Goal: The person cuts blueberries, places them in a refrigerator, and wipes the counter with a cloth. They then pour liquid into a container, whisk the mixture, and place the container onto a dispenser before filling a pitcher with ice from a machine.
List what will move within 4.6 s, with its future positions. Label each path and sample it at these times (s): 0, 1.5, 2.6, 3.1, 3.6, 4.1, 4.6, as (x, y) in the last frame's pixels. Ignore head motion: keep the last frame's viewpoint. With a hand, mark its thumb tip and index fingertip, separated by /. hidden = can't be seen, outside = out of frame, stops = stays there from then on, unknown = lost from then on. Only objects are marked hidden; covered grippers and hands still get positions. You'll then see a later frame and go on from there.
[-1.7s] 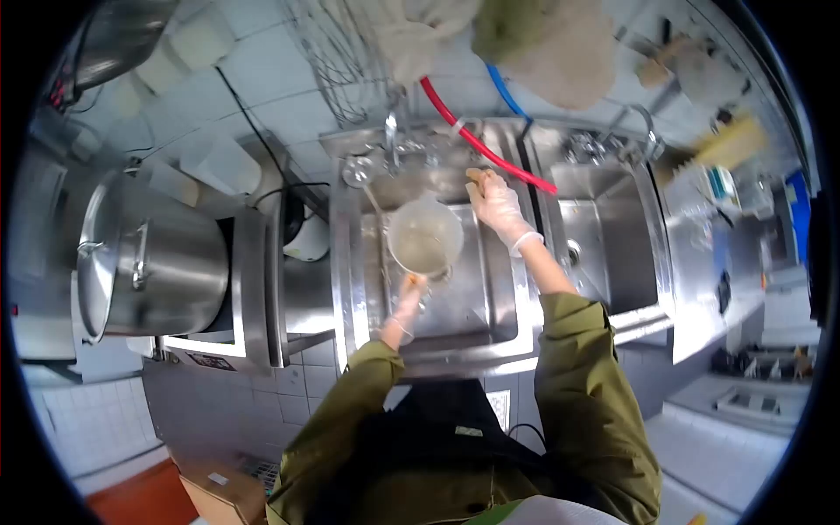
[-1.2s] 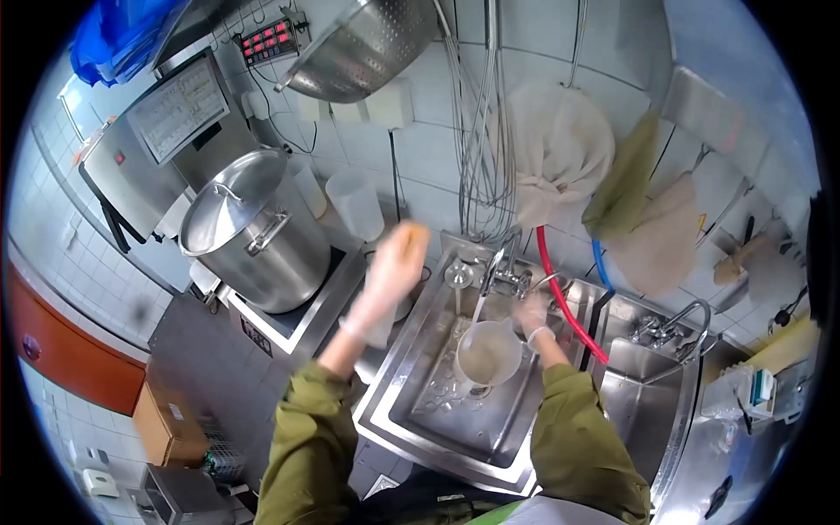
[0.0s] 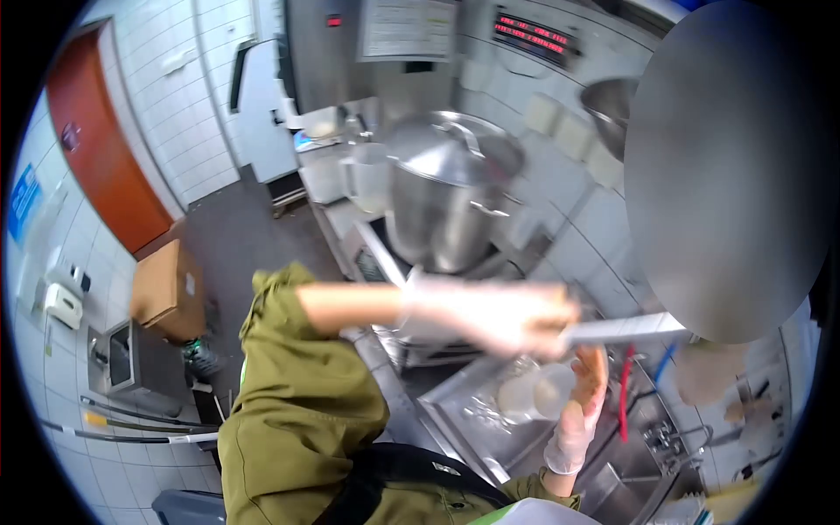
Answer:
large metal whisk: (650, 328) (319, 61) (325, 71) (323, 70) (319, 67) (300, 54) (278, 42)
left hand: (557, 354)/(558, 333) (212, 108)/(215, 109) (242, 98)/(246, 98) (246, 98)/(250, 99) (237, 102)/(239, 104) stops
right hand: (569, 400)/(593, 349) (284, 37)/(283, 41) (292, 39)/(291, 42) (292, 38)/(290, 42) (283, 38)/(282, 41) (257, 23)/(255, 31) (225, 26)/(225, 35)

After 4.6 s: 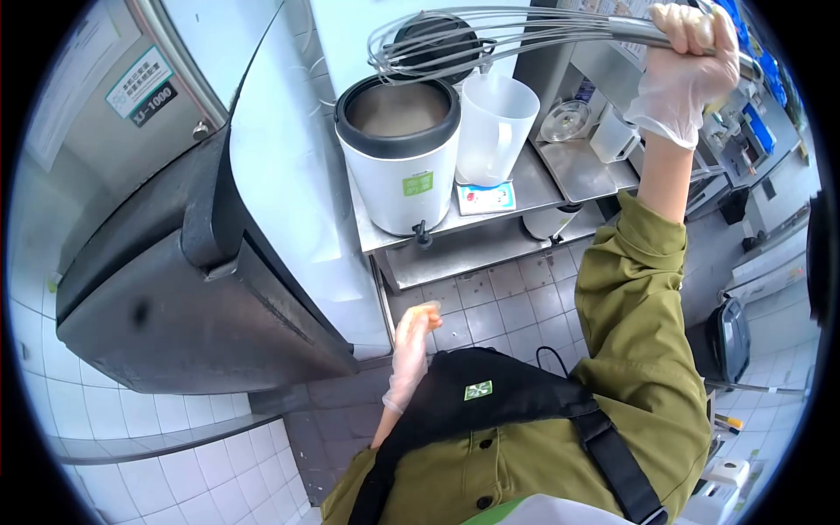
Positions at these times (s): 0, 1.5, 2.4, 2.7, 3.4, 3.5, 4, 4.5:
large metal whisk: (551, 29) (735, 183) hidden hidden hidden hidden hidden hidden
left hand: (423, 312)/(434, 308) (690, 193)/(689, 196) (701, 162)/(697, 163) (699, 169)/(693, 172) (680, 258)/(672, 271) (670, 263)/(660, 275) (579, 284)/(559, 291) (450, 258)/(431, 248)
right hand: (725, 19)/(715, 57) (758, 206)/(755, 206) (680, 163)/(677, 162) (687, 138)/(682, 137) (687, 199)/(679, 205) (678, 204)/(671, 211) (560, 136)/(553, 138) (439, 44)/(429, 42)

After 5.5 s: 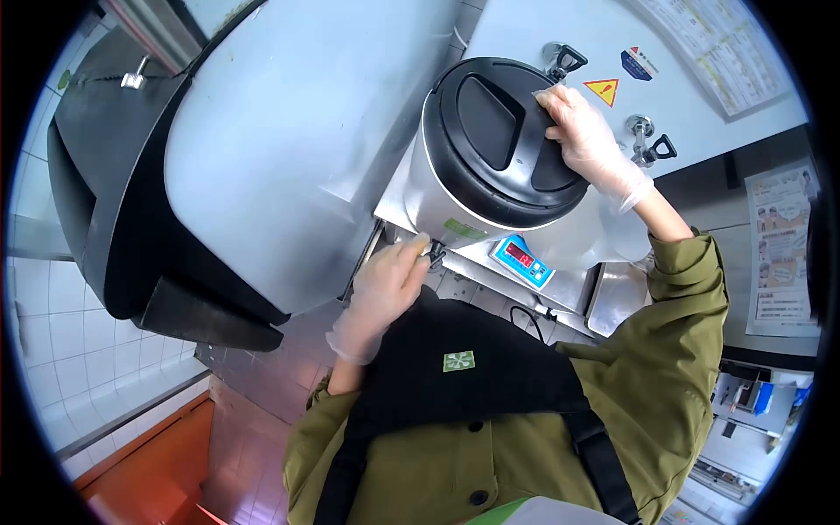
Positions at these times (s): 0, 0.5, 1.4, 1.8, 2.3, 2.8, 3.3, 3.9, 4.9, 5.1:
white insulated container with spigot: (462, 194) (462, 194) (462, 194) (462, 194) (462, 194) (462, 194) (484, 208) (415, 335) (208, 512) outside
round black lid: (509, 138) (515, 148) (510, 146) (509, 151) (509, 147) (509, 147) (512, 155) (402, 351) outside outside
left hand: (424, 261)/(423, 238) (530, 165)/(504, 99) (581, 145)/(550, 114) (573, 133)/(555, 122) (548, 134)/(583, 115) (555, 143)/(564, 121) (541, 192)/(568, 174) (392, 376)/(414, 362) outside outside
right hand: (554, 129)/(539, 99) (554, 131)/(540, 102) (598, 151)/(593, 134) (586, 120)/(573, 106) (567, 92)/(557, 102) (563, 84)/(556, 99) (579, 89)/(582, 103) (377, 446)/(381, 437) unknown

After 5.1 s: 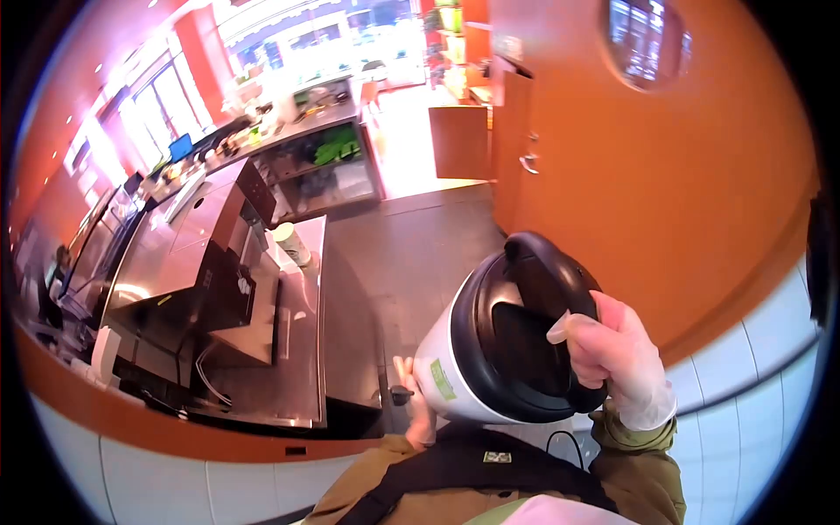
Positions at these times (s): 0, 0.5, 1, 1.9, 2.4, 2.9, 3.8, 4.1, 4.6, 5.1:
white insulated container with spigot: (479, 348) (407, 173) (315, 134) (189, 169) (156, 187) (129, 207) (81, 247) (60, 253) (44, 271) (36, 287)
round black lid: (528, 335) (410, 124) (311, 98) (185, 146) (151, 169) (125, 193) (77, 237) hidden hidden hidden
left hand: (406, 375)/(408, 361) (363, 209)/(365, 207) (293, 149)/(297, 149) (182, 178)/(183, 180) (150, 198)/(151, 198) (126, 221)/(127, 221) (83, 256)/(83, 256) (64, 260)/(62, 262) (39, 274)/(37, 274) (35, 300)/(34, 302)
right hand: (569, 328)/(562, 340) (400, 86)/(401, 93) (309, 79)/(309, 82) (181, 134)/(182, 137) (147, 159)/(148, 161) (119, 185)/(121, 186) (76, 229)/(75, 231) (64, 245)/(64, 247) (48, 269)/(48, 272) (40, 279)/(39, 283)

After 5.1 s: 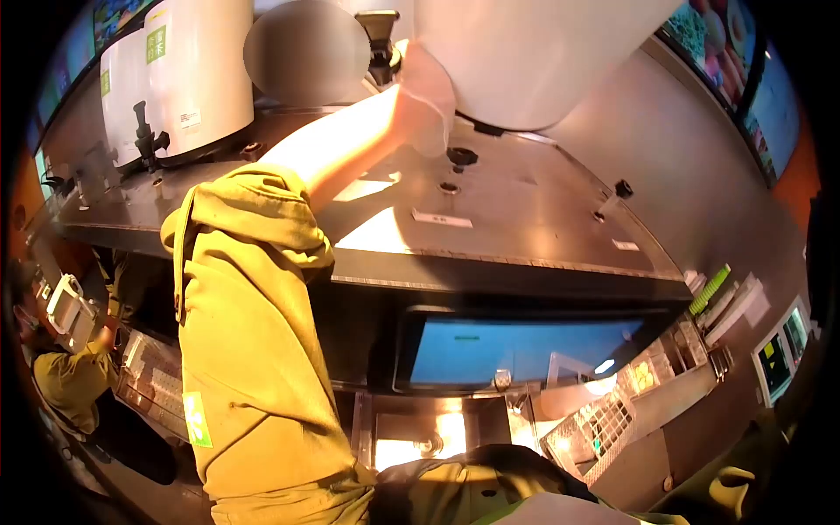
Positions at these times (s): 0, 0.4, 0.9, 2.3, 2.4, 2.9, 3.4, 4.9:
white insulated container with spigot: (532, 55) (498, 85) (513, 62) (469, 103) (471, 111) (490, 118) (491, 136) (491, 136)
left hand: (417, 68)/(438, 68) (408, 105)/(432, 108) (415, 69)/(435, 84) (402, 96)/(386, 96) (442, 113)/(413, 105) (503, 145)/(476, 143) (474, 177)/(461, 168) (488, 163)/(477, 158)
right hand: (694, 160)/(672, 147) (619, 101)/(605, 101) (616, 67)/(601, 69) (509, 96)/(544, 65) (526, 100)/(542, 78) (523, 114)/(523, 123) (475, 126)/(469, 105) (492, 143)/(484, 145)

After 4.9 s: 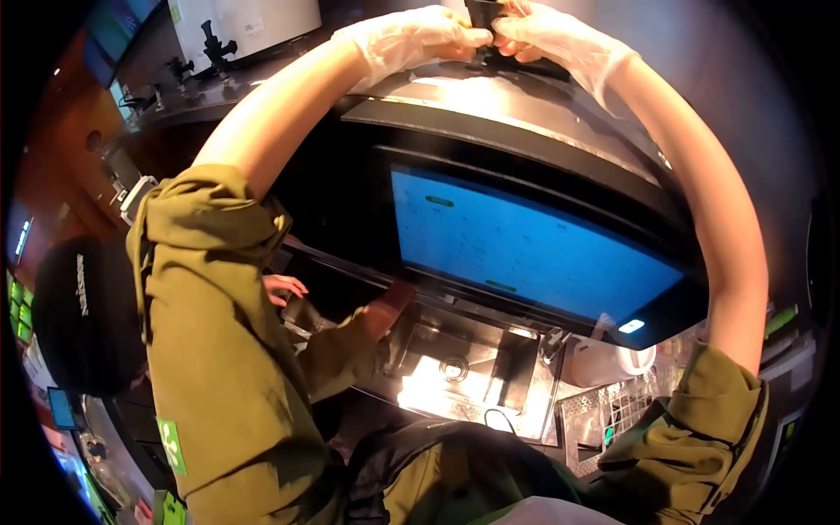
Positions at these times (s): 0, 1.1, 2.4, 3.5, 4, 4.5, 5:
left hand: (480, 23)/(481, 25) (502, 40)/(476, 40) (173, 170)/(207, 168) (111, 476)/(109, 447) (67, 435)/(70, 434) unknown
right hand: (500, 14)/(495, 18) outside outside (117, 433)/(103, 434) (61, 401)/(63, 406) (49, 357)/(51, 363) (66, 364)/(68, 367)

